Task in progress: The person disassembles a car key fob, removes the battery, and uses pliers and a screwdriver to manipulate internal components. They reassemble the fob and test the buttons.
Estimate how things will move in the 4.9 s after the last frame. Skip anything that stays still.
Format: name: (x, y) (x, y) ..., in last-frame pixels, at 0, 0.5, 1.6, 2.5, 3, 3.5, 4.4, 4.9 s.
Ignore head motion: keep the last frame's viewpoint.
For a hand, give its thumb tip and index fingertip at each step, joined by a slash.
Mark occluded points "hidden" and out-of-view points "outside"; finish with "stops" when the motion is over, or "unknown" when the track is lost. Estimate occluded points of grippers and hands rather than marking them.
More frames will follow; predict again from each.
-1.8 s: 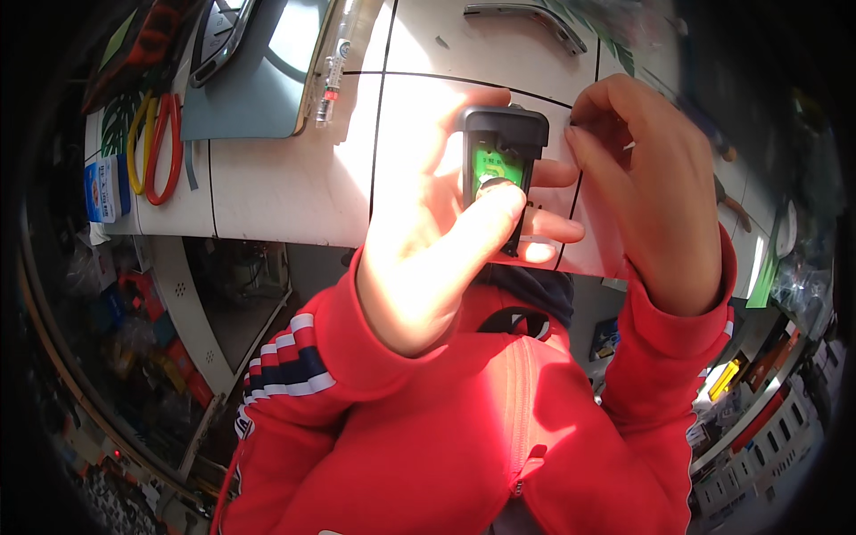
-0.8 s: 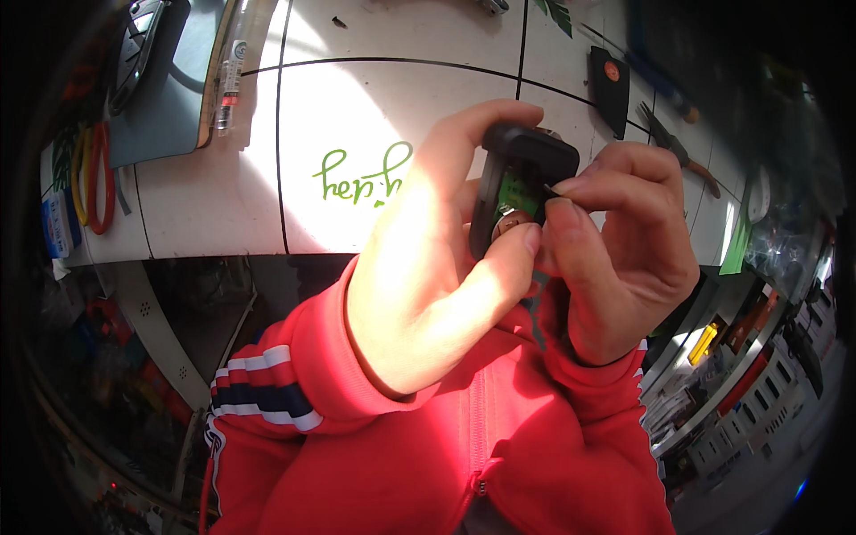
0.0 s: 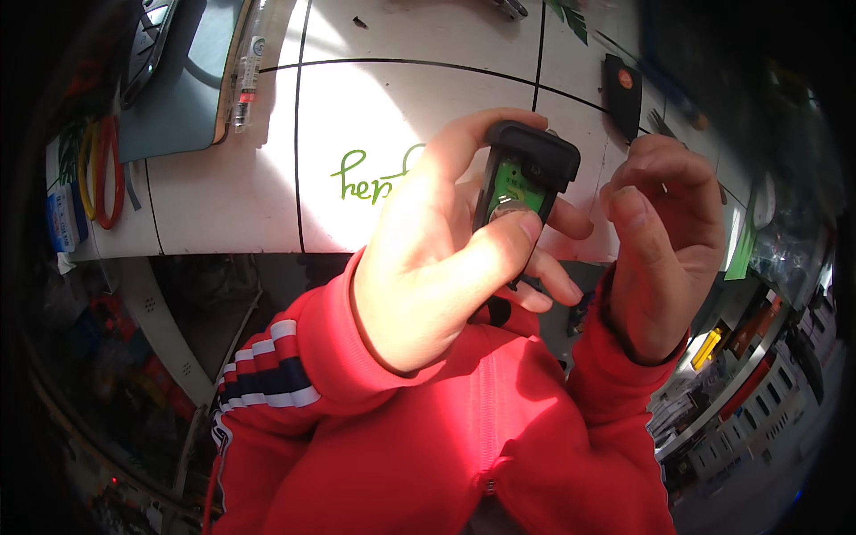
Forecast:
black key fob shell: (524, 190) (518, 185) (509, 179) (460, 153) (470, 146) (503, 152) (594, 129) (610, 139)
green circuit board with coin battery: (514, 201) (514, 206) (504, 198) (448, 166) (462, 160) (499, 173) (590, 140) (602, 155)
curved chrome fob trim: (510, 7) (510, 7) (510, 7) (510, 7) (510, 7) (510, 7) (510, 7) outside
small black screw: (550, 189) (539, 185) (530, 173) hidden hidden hidden hidden hidden
left hand: (532, 222)/(523, 126) (531, 232)/(527, 127) (522, 215)/(509, 114) (462, 174)/(467, 88) (478, 172)/(475, 83) (490, 186)/(469, 75) outside outside
right hand: (623, 200)/(640, 162) (560, 208)/(571, 176) (559, 203)/(563, 161) (685, 123)/(685, 103) (670, 103)/(665, 67) (616, 152)/(607, 82) (663, 130)/(623, 93) (674, 142)/(637, 115)

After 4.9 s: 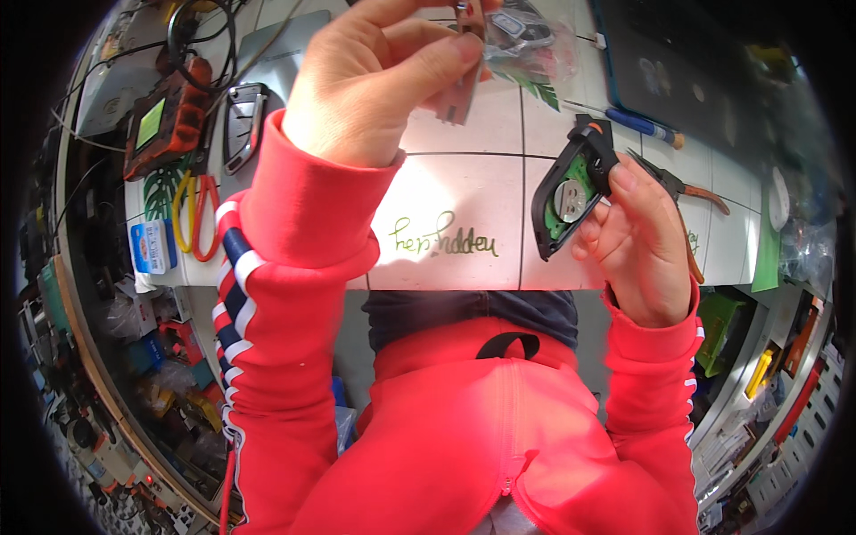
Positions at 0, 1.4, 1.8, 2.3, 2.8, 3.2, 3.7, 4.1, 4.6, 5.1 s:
black key fob shell: (575, 185) (563, 196) (559, 202) (567, 209) (561, 210) (561, 207) (569, 216) (566, 223) (560, 225) (558, 223)
green circuit board with coin battery: (571, 198) (558, 209) (552, 219) (561, 225) (547, 225) (545, 225) (559, 231) (562, 242) (557, 244) (544, 242)
curved chrome fob trim: (464, 60) (524, 175) (502, 184) (518, 176) (521, 174) (537, 175) (525, 195) (517, 211) (515, 213) (507, 214)
left hand: (459, 45)/(468, 22) (487, 220)/(489, 156) (459, 199)/(483, 148) (471, 210)/(491, 164) (463, 214)/(485, 169) (469, 226)/(495, 183) (494, 237)/(506, 183) (488, 248)/(500, 188) (482, 253)/(494, 186) (479, 253)/(490, 189)
right hand: (624, 172)/(596, 159) (614, 187)/(589, 147) (610, 193)/(580, 155) (620, 189)/(580, 156) (614, 199)/(586, 162) (613, 208)/(589, 165) (617, 203)/(587, 154) (609, 204)/(574, 146) (602, 206)/(565, 146) (602, 212)/(573, 150)

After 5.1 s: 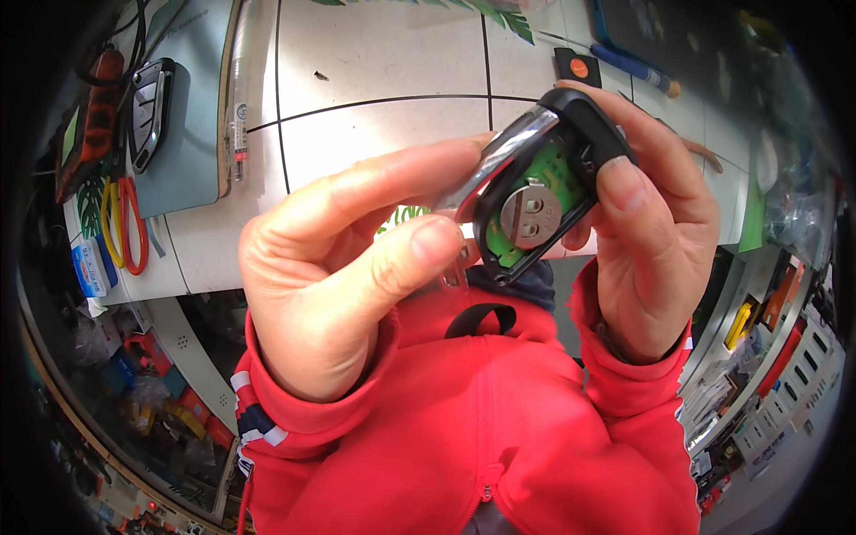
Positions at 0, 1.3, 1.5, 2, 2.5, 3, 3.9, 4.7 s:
black key fob shell: (551, 185) (581, 205) (579, 197) (422, 139) (368, 147) (360, 156) (532, 166) (569, 188)
green circuit board with coin battery: (532, 210) (573, 224) (573, 213) (420, 162) (373, 165) (362, 176) (519, 193) (538, 226)
curved chrome fob trim: (481, 174) (536, 232) (535, 228) (382, 164) (341, 178) (333, 202) (526, 140) (561, 171)
left hand: (445, 238)/(454, 141) (540, 205)/(534, 165) (540, 192)/(537, 158) (391, 156)/(404, 120) (358, 159)/(375, 131) (324, 165)/(342, 140) (471, 192)/(495, 130) (459, 212)/(518, 167)
right hand: (616, 172)/(566, 89) (658, 147)/(593, 124) (655, 123)/(579, 102) (463, 116)/(441, 65) (380, 109)/(359, 83) (421, 42)/(412, 30) (609, 118)/(520, 94) (654, 198)/(545, 112)

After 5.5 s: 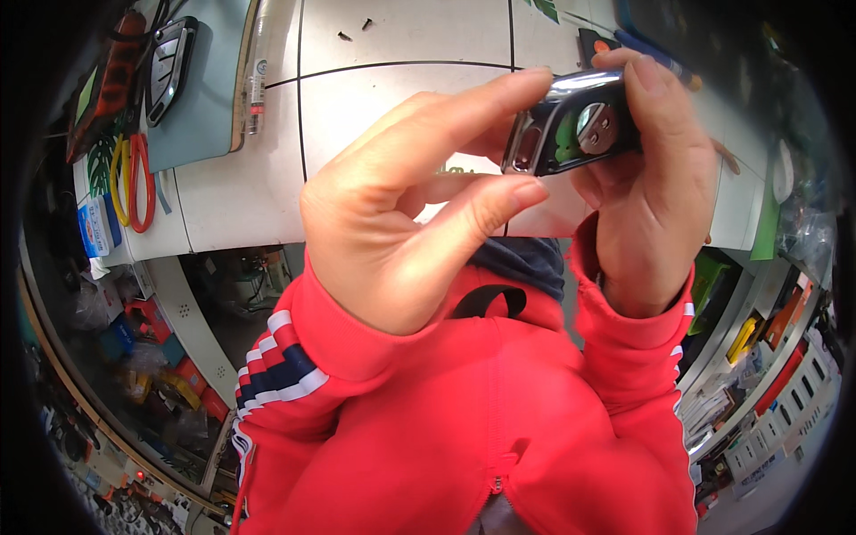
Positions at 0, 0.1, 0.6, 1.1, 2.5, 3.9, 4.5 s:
black key fob shell: (586, 123) (594, 129) (601, 138) (604, 134) (556, 120) (596, 167) (598, 141)
green circuit board with coin battery: (591, 130) (595, 135) (609, 140) (604, 138) (561, 117) hidden hidden
curved chrome fob trim: (546, 100) (545, 102) (558, 103) (569, 109) (514, 78) (573, 93) (572, 78)
left hand: (520, 188)/(515, 73) (515, 185)/(504, 70) (528, 202)/(504, 71) (520, 212)/(515, 81) (526, 151)/(514, 30) (611, 197)/(559, 39) (623, 285)/(565, 38)
right hand: (666, 83)/(602, 59) (671, 88)/(615, 64) (695, 63)/(577, 46) (729, 86)/(597, 38) (661, 103)/(571, 59) (687, 137)/(592, 101) (659, 128)/(551, 114)

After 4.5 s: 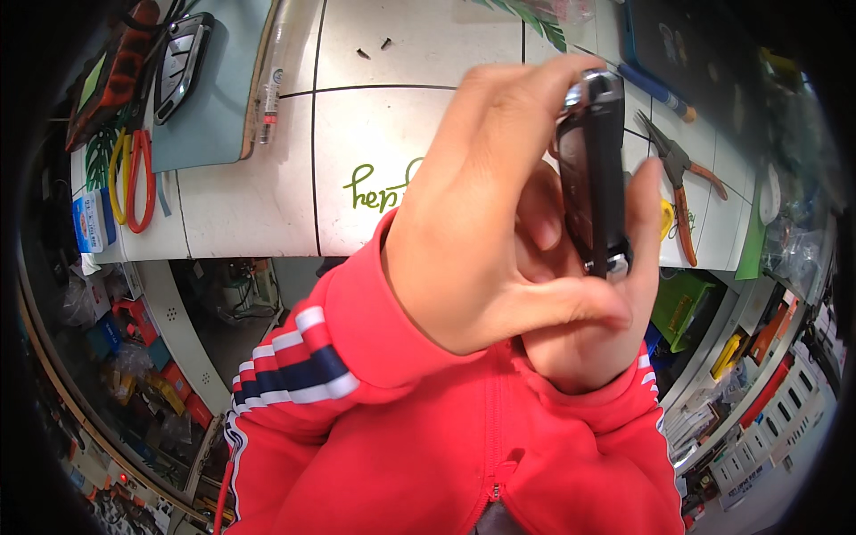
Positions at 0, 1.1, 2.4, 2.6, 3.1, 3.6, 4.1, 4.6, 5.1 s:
black key fob shell: (598, 174) (550, 180) (529, 186) (529, 201) (548, 158) (559, 152) (575, 166) (575, 182) (586, 181)
green circuit board with coin battery: hidden hidden (535, 181) (516, 192) (527, 163) (543, 152) (562, 167) (549, 209) (477, 71)
curved chrome fob trim: (578, 114) (531, 126) (508, 104) (489, 146) (506, 128) (463, 97) (491, 104) stops
left hand: (615, 307)/(576, 76) (541, 256)/(550, 5) (525, 302)/(471, 53) (463, 189)/(454, 108) (479, 154)/(479, 120) (443, 137)/(437, 93) (489, 180)/(555, 144) (489, 194)/(547, 175) (449, 78)/(493, 45)
right hand: (654, 161)/(556, 147) (612, 185)/(493, 140) (496, 261)/(525, 123) (509, 241)/(513, 137) (547, 207)/(575, 97) (560, 193)/(589, 98) (568, 212)/(578, 110) (571, 230)/(562, 124) (602, 217)/(588, 113)

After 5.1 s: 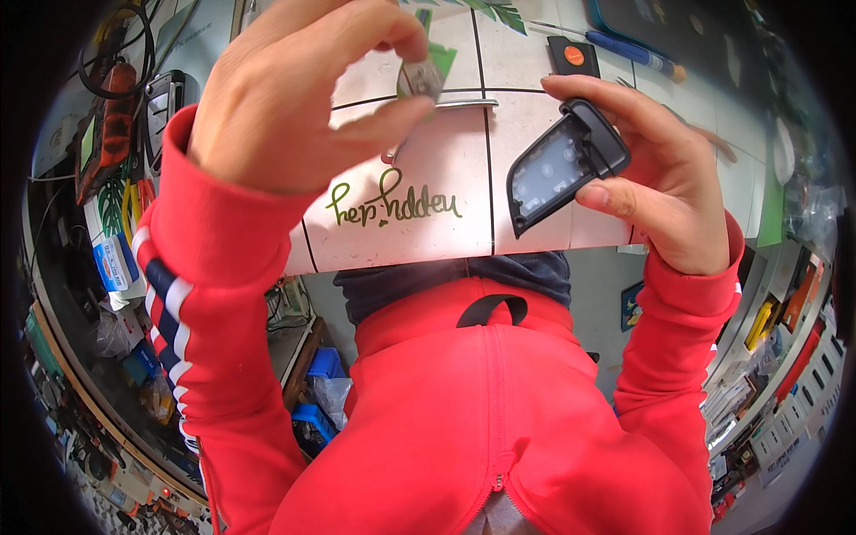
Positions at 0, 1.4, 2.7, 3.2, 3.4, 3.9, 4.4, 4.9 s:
black key fob shell: (564, 165) (508, 184) (452, 187) (449, 197) (457, 202) (445, 225) stops
green circuit board with coin battery: (425, 74) (403, 42) stops
orange-handled pliers: (693, 131) (693, 131) (652, 273) (578, 269) (570, 277) (520, 317) stops
left hand: (401, 87)/(430, 45) (471, 183)/(492, 97) (370, 69)/(481, 107) (377, 66)/(484, 121) (431, 85)/(496, 134) (508, 250)/(480, 191) (502, 250)/(481, 212) (497, 241)/(469, 209)
right hand: (584, 202)/(558, 91) (608, 184)/(607, 108) (721, 349)/(630, 254) (644, 353)/(585, 258) (622, 375)/(576, 258) (528, 402)/(503, 296) (534, 381)/(513, 299) (535, 379)/(516, 305)

